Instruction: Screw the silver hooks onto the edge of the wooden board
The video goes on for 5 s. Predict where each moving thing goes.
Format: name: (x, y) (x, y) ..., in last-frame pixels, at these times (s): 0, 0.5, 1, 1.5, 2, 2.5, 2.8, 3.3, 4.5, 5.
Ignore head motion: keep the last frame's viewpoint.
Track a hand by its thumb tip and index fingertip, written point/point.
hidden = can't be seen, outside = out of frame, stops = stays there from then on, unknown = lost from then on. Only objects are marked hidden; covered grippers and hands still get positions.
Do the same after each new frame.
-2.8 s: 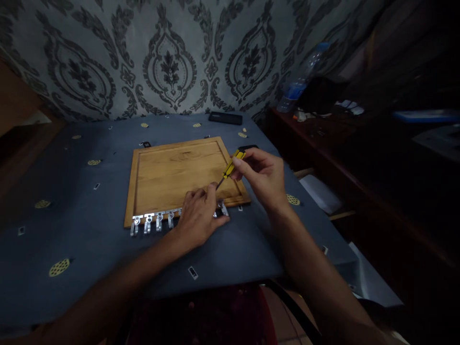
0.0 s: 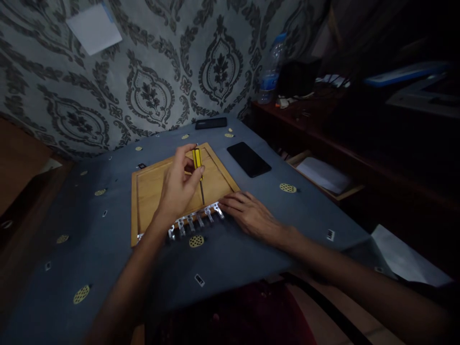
yellow and black screwdriver: (199, 171) (213, 181) (212, 182) (211, 184) (209, 186) (209, 187) (209, 187) (210, 190) stops
left hand: (203, 166)/(197, 147) (215, 179)/(212, 162) (215, 180)/(211, 164) (213, 184)/(215, 166) (213, 182)/(212, 179) (210, 181)/(211, 183) (209, 182)/(211, 183) (217, 180)/(208, 186) (218, 181)/(208, 185) (215, 184)/(212, 186)

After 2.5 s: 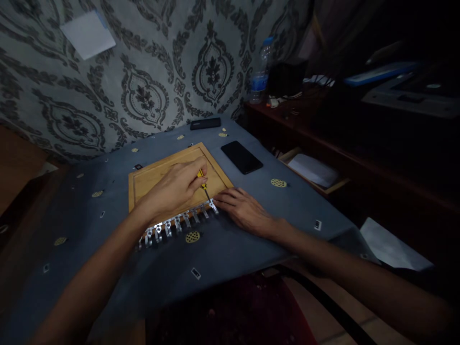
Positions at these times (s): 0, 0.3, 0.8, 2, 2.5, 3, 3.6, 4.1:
left hand: (203, 178)/(204, 179) (202, 178)/(204, 179) (210, 177)/(202, 183) (211, 177)/(202, 181) (208, 180)/(206, 183) (204, 180)/(205, 181) (196, 171)/(193, 171) (200, 182)/(196, 185)

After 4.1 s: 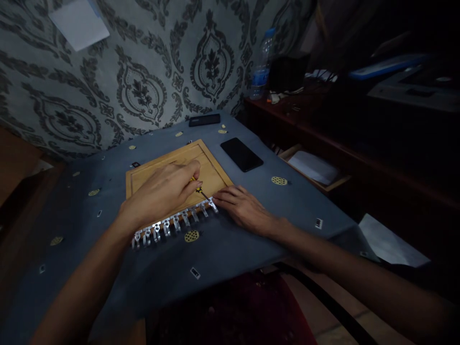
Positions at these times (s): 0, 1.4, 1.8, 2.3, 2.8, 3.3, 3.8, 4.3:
yellow and black screwdriver: (196, 187) (200, 187) (202, 187) (189, 170) (182, 179) (187, 190) (193, 188) (193, 188)
left hand: (199, 180)/(194, 184) (198, 189)/(198, 188) (200, 189)/(200, 188) (186, 173)/(182, 172) (177, 181)/(175, 180) (172, 195)/(172, 194) (116, 208)/(120, 207) (113, 193)/(108, 188)

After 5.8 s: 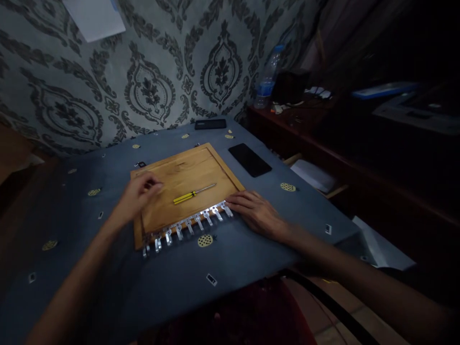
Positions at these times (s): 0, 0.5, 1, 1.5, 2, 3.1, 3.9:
left hand: (160, 185)/(158, 187) (220, 199)/(218, 202) (224, 204)/(221, 206) stops

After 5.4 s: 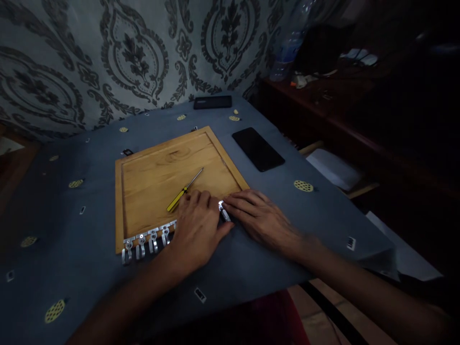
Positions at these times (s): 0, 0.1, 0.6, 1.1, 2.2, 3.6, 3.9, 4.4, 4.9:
yellow and black screwdriver: (185, 191) (185, 191) (185, 191) (185, 191) (185, 191) (253, 155) (283, 197) (265, 200) (262, 201)
right hand: (235, 214)/(219, 206) (235, 214)/(219, 206) (235, 215)/(219, 206) (236, 217)/(220, 211) (236, 216)/(215, 212) (245, 153)/(258, 144) (287, 192)/(293, 191) (268, 195)/(275, 194) (264, 197)/(269, 195)

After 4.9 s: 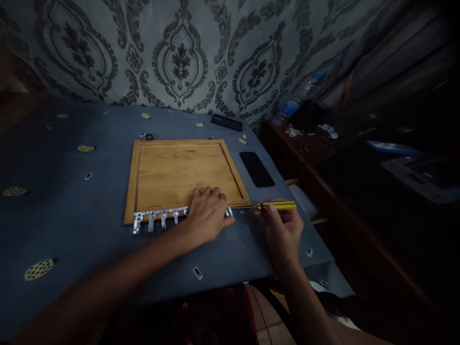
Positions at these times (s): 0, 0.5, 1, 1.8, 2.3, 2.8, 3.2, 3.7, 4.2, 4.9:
yellow and black screwdriver: (262, 206) (262, 206) (262, 206) (262, 202) (259, 199) (252, 196) (251, 190) stops
right hand: (268, 202)/(268, 203) (269, 202)/(269, 202) (269, 202)/(269, 202) (263, 199)/(269, 196) (256, 199)/(262, 195) (242, 197)/(250, 191) (252, 187)/(249, 175) (248, 186)/(254, 188) (252, 187)/(253, 186) (240, 189)/(248, 190)

